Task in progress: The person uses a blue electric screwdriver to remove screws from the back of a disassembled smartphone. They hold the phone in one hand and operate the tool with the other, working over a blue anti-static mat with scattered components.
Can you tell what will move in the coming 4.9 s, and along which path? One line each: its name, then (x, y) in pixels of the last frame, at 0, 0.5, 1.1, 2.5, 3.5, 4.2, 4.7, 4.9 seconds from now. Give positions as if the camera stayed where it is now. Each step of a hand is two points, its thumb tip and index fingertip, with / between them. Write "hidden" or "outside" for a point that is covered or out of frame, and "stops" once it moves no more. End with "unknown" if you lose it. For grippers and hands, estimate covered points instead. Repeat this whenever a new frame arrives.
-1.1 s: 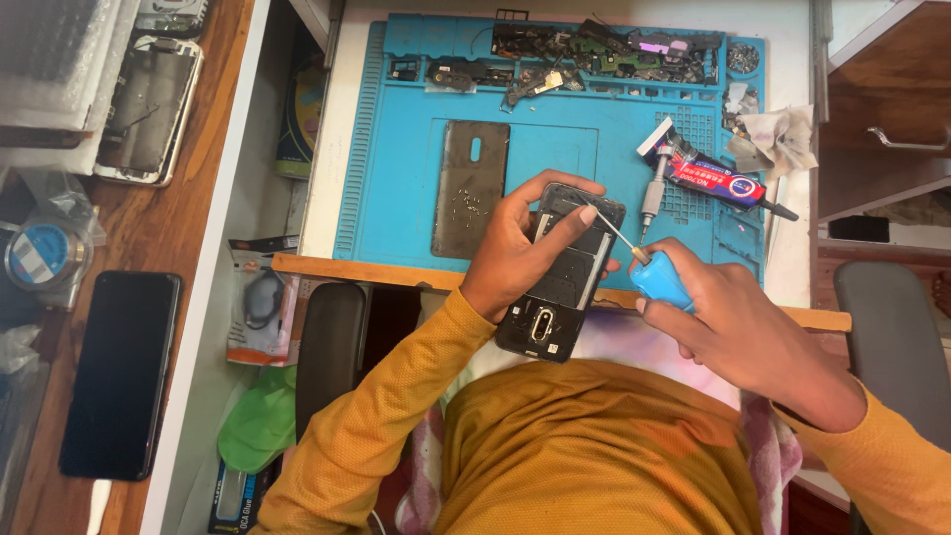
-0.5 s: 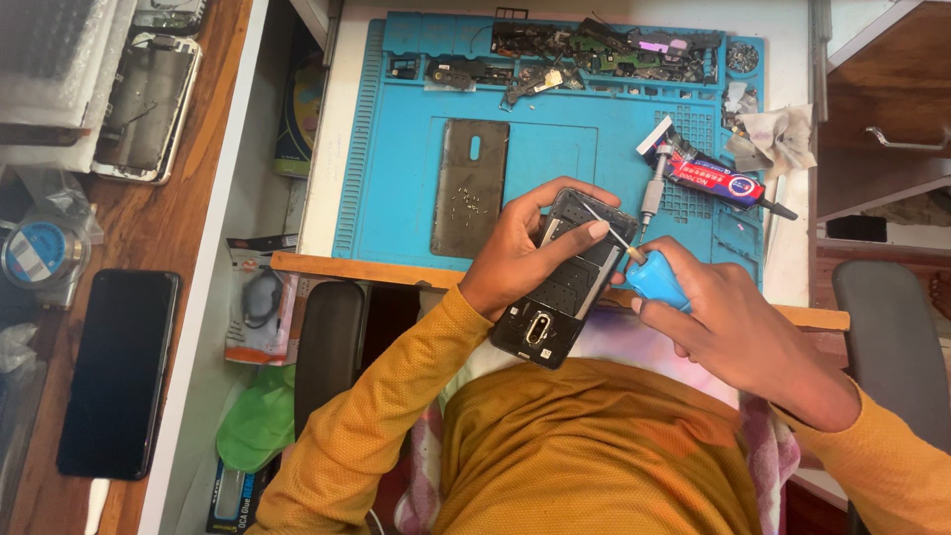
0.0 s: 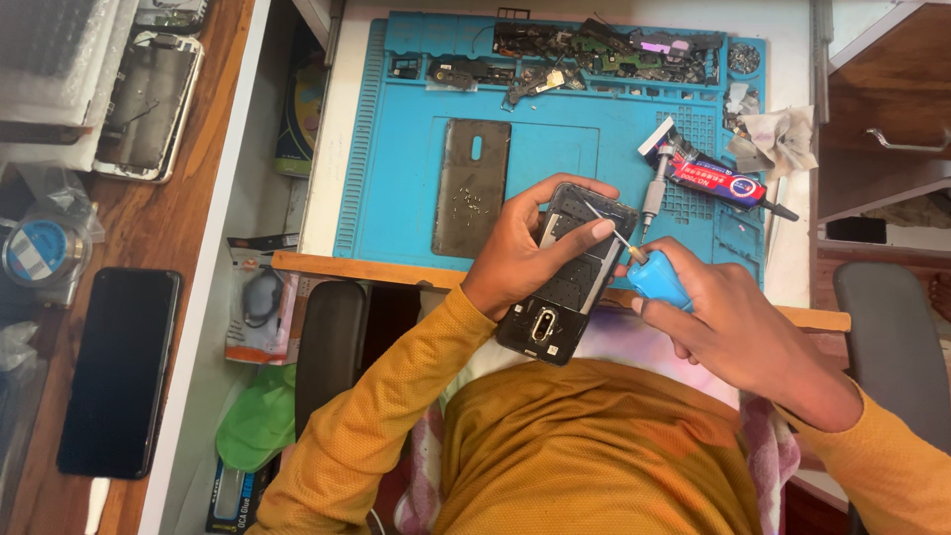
left hand: (606, 229)/(610, 199) (605, 230)/(610, 202) (601, 223)/(603, 197) (593, 220)/(595, 189) (598, 224)/(601, 192) (613, 243)/(621, 217) stops

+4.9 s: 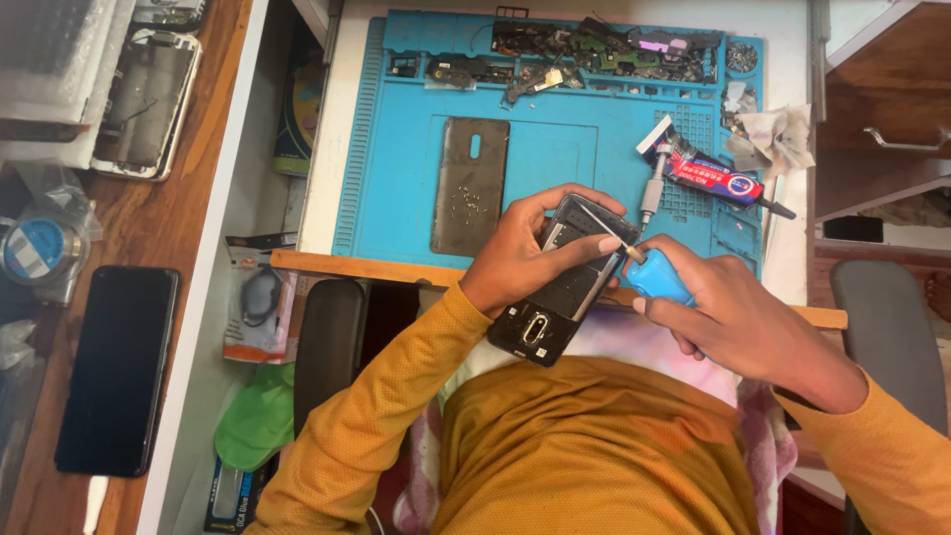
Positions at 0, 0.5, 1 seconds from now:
left hand: (611, 246)/(620, 215) (599, 229)/(604, 199) (596, 215)/(599, 190)

